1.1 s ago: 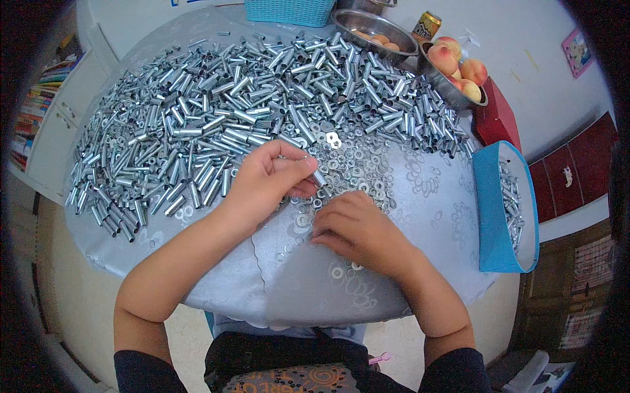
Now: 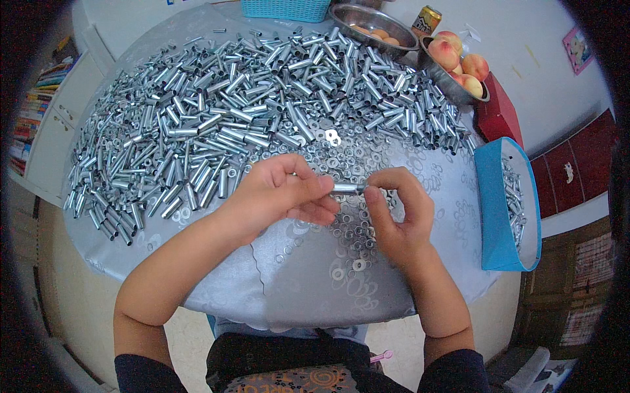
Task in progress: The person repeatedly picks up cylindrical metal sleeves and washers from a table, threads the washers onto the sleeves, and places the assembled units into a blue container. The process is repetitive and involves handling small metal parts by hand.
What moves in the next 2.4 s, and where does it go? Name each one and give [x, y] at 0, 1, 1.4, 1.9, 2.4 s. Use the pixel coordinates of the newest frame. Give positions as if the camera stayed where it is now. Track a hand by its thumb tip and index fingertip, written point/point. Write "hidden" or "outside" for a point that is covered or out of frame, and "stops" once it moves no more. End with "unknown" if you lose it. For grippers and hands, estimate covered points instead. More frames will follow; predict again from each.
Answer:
metal sleeve with bolt: [343, 189] [328, 207] [313, 180] [315, 186] [318, 190]
small metal washer: [366, 188] [346, 224] hidden hidden hidden
small metal nut: hidden hidden hidden [335, 208] [343, 196]
left hand: [325, 181]/[320, 188] [336, 196]/[344, 200] [323, 176]/[329, 183] [318, 161]/[318, 194] [323, 165]/[320, 199]
right hand: [363, 194]/[372, 187] [347, 211]/[354, 199] [352, 208]/[350, 189] [349, 215]/[345, 206] [354, 201]/[352, 191]

